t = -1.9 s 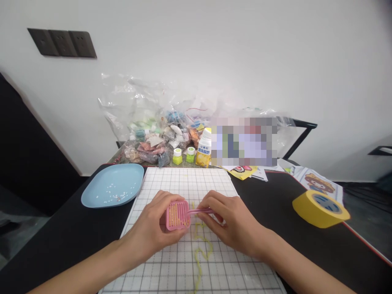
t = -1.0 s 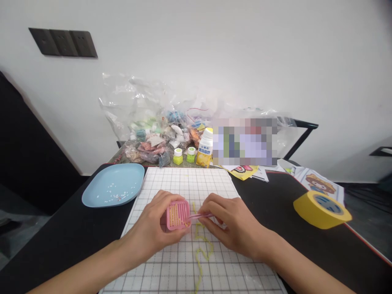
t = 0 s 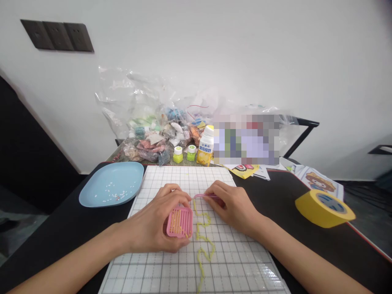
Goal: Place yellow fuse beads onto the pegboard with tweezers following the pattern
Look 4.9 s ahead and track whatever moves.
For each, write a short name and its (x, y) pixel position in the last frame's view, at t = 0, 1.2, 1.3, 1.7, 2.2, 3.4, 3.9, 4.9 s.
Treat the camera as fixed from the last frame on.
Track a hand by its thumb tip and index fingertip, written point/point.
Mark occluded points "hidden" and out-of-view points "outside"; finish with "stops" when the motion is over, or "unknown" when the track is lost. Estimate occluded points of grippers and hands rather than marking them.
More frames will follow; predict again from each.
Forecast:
pink ridged bead tray: (179, 223) (181, 223) (181, 222) (181, 222) (180, 213) stops
pink tweezers: (208, 196) (209, 196) (209, 195) (211, 194) (206, 206) (203, 212) stops
left hand: (184, 243)/(192, 215) (188, 241)/(194, 215) (188, 241)/(193, 215) (187, 242)/(193, 215) (186, 224)/(188, 206) (188, 227)/(189, 207) (188, 224)/(187, 205) (188, 227)/(187, 206)
right hand: (206, 196)/(206, 198) (207, 197)/(207, 197) (207, 197)/(207, 197) (209, 195)/(209, 197) (206, 209)/(200, 205) (203, 216)/(198, 211) stops

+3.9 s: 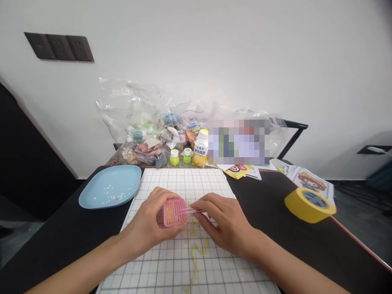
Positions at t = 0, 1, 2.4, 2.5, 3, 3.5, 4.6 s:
pink ridged bead tray: (175, 212) (177, 214) (176, 215) (176, 214) (176, 213) (176, 221) (179, 220)
pink tweezers: (196, 211) (196, 212) (195, 215) (195, 215) (197, 206) (203, 196) (203, 195)
left hand: (183, 222)/(182, 205) (183, 225)/(182, 205) (182, 225)/(182, 206) (182, 225)/(182, 206) (184, 225)/(181, 205) (182, 239)/(186, 214) (185, 240)/(188, 213)
right hand: (196, 214)/(192, 210) (197, 215)/(190, 211) (194, 218)/(191, 213) (194, 218)/(191, 214) (200, 207)/(198, 206) (202, 196)/(202, 197) (202, 196)/(201, 196)

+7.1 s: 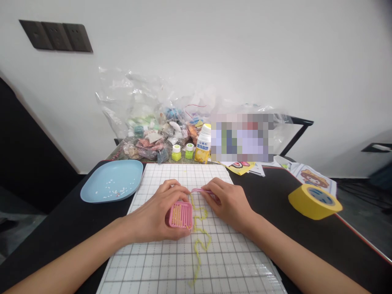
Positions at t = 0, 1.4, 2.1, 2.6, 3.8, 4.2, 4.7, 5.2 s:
pink tweezers: (205, 191) (193, 202) (206, 189) (205, 191) (200, 198) (197, 211) (201, 196) (206, 189)
right hand: (203, 191)/(203, 192) (196, 204)/(193, 201) (206, 190)/(205, 191) (204, 191)/(204, 192) (201, 200)/(200, 198) (196, 213)/(193, 210) (202, 198)/(201, 198) (203, 189)/(204, 191)

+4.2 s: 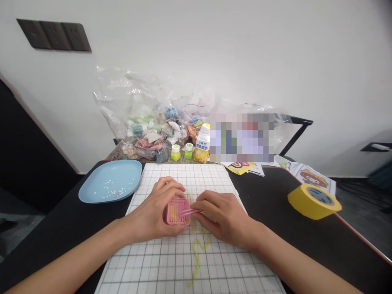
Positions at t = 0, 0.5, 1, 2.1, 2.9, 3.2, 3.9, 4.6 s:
pink ridged bead tray: (178, 212) (178, 213) (179, 216) (179, 216) (174, 207) stops
pink tweezers: (195, 212) (200, 197) (205, 189) (204, 188) (224, 174) (234, 159) (245, 156) (244, 153)
left hand: (184, 229)/(187, 205) (186, 230)/(187, 205) (186, 233)/(189, 209) (186, 234)/(188, 209) (180, 216)/(183, 194) (180, 217)/(181, 198) (178, 217)/(179, 200) (176, 217)/(178, 200)
right hand: (194, 213)/(192, 210) (201, 199)/(200, 199) (202, 189)/(203, 191) (202, 189)/(202, 190) (223, 173)/(222, 172) (235, 160)/(234, 158) (247, 155)/(248, 154) (246, 152)/(246, 152)

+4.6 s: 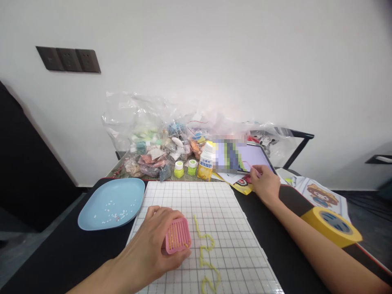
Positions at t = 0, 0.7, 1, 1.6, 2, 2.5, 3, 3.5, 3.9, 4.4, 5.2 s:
pink ridged bead tray: (178, 236) (176, 234) (176, 233) (176, 233) (175, 232) (179, 237) (181, 242) (181, 244) (179, 236) stops
pink tweezers: (251, 170) (249, 167) (249, 164) (248, 161) (248, 159) (209, 210) (195, 228) (194, 229) (214, 210) (211, 207) (209, 209)
left hand: (183, 247)/(185, 227) (183, 244)/(183, 224) (183, 243)/(182, 222) (181, 244)/(183, 222) (182, 245)/(183, 221) (184, 249)/(187, 221) (181, 255)/(188, 224) (183, 257)/(189, 226) (182, 248)/(186, 225) (183, 247)/(191, 224) (184, 256)/(189, 223)
right hand: (252, 169)/(252, 169) (251, 165)/(252, 165) (250, 164)/(250, 163) (248, 161)/(249, 160) (247, 158)/(248, 157) (216, 213)/(206, 209) (196, 230)/(192, 229) (196, 229)/(194, 230) (214, 210)/(214, 210) (211, 207)/(210, 209) (211, 208)/(208, 210)

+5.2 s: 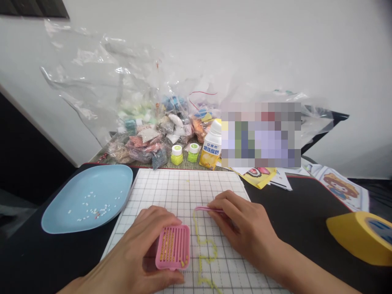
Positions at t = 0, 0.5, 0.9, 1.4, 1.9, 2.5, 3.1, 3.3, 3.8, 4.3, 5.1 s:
pink ridged bead tray: (173, 247) (173, 250) (178, 256) (181, 255) (180, 246) (177, 237) (178, 240) (178, 239) (179, 249) (181, 255) (183, 257)
pink tweezers: (212, 210) (212, 210) (211, 210) (213, 211) (216, 215) (213, 223) (207, 244) (207, 244) (217, 207) (214, 209) (214, 211)
left hand: (177, 270)/(183, 231) (177, 270)/(186, 235) outside/(190, 249) (188, 293)/(193, 244) (190, 274)/(190, 234) (187, 255)/(184, 226) (192, 260)/(184, 228) (190, 258)/(184, 228) (191, 283)/(189, 237) (191, 291)/(193, 244) outside/(194, 248)
right hand: (214, 210)/(210, 210) (214, 211)/(209, 210) (213, 212)/(208, 209) (213, 212)/(209, 210) (217, 220)/(213, 214) (214, 227)/(210, 223) (209, 250)/(202, 243) (209, 249)/(202, 242) (215, 208)/(214, 208) (213, 212)/(210, 209) (212, 212)/(211, 209)

